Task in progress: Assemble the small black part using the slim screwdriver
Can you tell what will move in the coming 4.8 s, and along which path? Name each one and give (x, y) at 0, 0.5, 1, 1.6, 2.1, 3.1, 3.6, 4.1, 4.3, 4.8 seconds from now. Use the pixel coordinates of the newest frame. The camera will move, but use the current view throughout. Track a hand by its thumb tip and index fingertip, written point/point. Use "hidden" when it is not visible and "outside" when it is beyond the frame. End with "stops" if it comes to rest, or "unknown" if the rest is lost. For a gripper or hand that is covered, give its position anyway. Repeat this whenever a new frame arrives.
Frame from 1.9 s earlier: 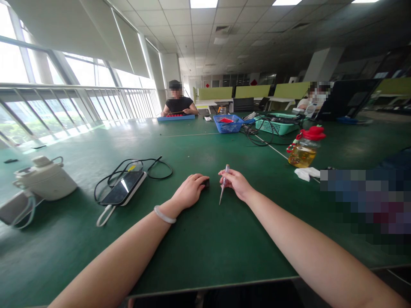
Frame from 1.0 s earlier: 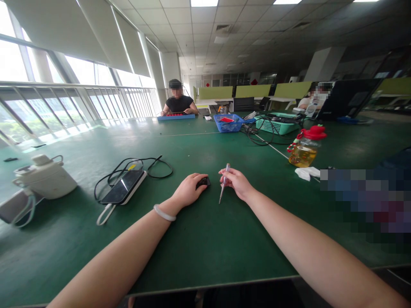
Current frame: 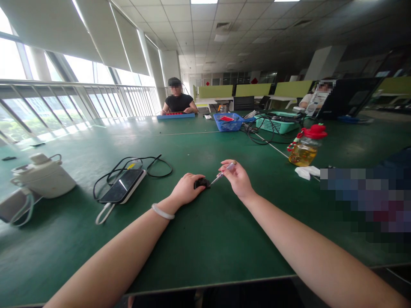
slim silver screwdriver: (222, 173) (215, 179) (204, 202) (205, 201) (216, 179) (214, 196) (210, 201) (212, 199) (213, 198) (212, 203)
right hand: (222, 168)/(223, 164) (212, 180)/(210, 178) (204, 202)/(199, 206) (205, 201)/(199, 205) (214, 179)/(212, 180) (203, 196)/(212, 201) (200, 202)/(207, 203) (204, 195)/(208, 199) (205, 193)/(208, 198) (202, 199)/(208, 203)

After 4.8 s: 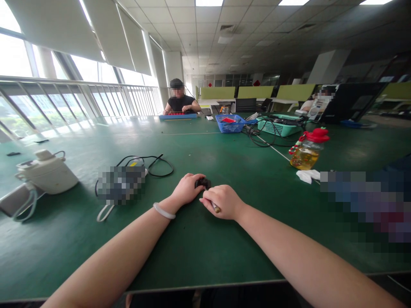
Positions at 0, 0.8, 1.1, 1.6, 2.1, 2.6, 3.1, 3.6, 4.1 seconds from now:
slim silver screwdriver: (213, 204) (213, 201) (215, 197) (223, 177) (226, 177) stops
right hand: (203, 200)/(209, 204) (204, 197)/(208, 200) (206, 194)/(210, 200) (221, 170)/(223, 177) (224, 168)/(227, 175) stops

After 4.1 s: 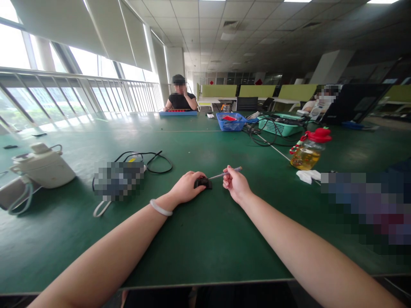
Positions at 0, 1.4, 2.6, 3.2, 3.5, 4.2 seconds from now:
slim silver screwdriver: (225, 174) (224, 174) (217, 180) (225, 174) (222, 175) (217, 181)
right hand: (226, 165)/(226, 172) (226, 165)/(225, 173) (212, 180)/(212, 186) (222, 167)/(220, 176) (215, 174)/(214, 179) (213, 179)/(210, 185)

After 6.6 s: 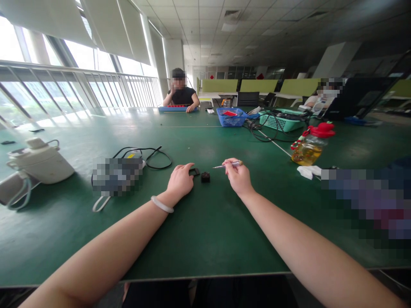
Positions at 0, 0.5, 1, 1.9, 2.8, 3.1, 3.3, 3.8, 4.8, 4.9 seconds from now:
slim silver screwdriver: (229, 165) (229, 165) (226, 167) (226, 164) (224, 164) (226, 164) (225, 164) (218, 168) (227, 165) (227, 164)
flat black rectangular cover: (194, 172) (205, 174) (203, 176) stops
left hand: (192, 175)/(194, 164) (203, 179)/(208, 164) (203, 182)/(207, 170) (204, 182)/(208, 174) stops
right hand: (226, 161)/(223, 166) (226, 161)/(222, 166) (224, 164)/(221, 169) (226, 160)/(227, 162) (231, 156)/(233, 152) (233, 157)/(233, 151) (231, 156)/(232, 150) (224, 160)/(225, 154) (235, 156)/(237, 152) (234, 157)/(235, 152)

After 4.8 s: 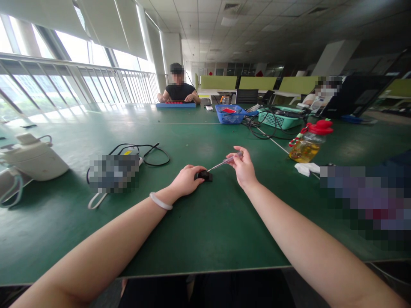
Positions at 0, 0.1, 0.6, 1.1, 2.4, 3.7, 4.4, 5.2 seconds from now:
slim silver screwdriver: (225, 162) (225, 161) (219, 166) (214, 172) (208, 185) (204, 201) (205, 198) (212, 187)
right hand: (233, 153)/(235, 149) (232, 153)/(233, 148) (222, 164)/(217, 157) (213, 176)/(205, 167) (204, 187)/(201, 187) (191, 204)/(201, 203) (192, 200)/(201, 199) (202, 181)/(207, 184)

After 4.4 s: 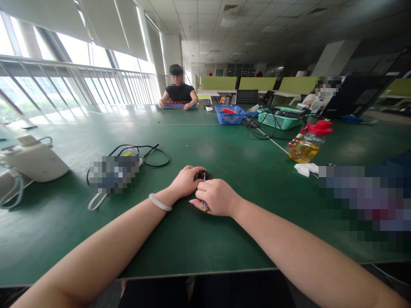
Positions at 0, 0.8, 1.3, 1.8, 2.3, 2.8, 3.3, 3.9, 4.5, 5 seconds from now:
slim silver screwdriver: (204, 198) (212, 187) (211, 187) (212, 189) (212, 189) (212, 190) (214, 187) (215, 188) stops
right hand: (192, 201)/(201, 200) (202, 182)/(206, 184) (202, 183)/(209, 189) (202, 182)/(209, 189) (202, 183)/(209, 189) (202, 183)/(209, 190) (205, 180)/(211, 188) (205, 180)/(210, 188) (203, 182)/(210, 189) (201, 186)/(208, 190)

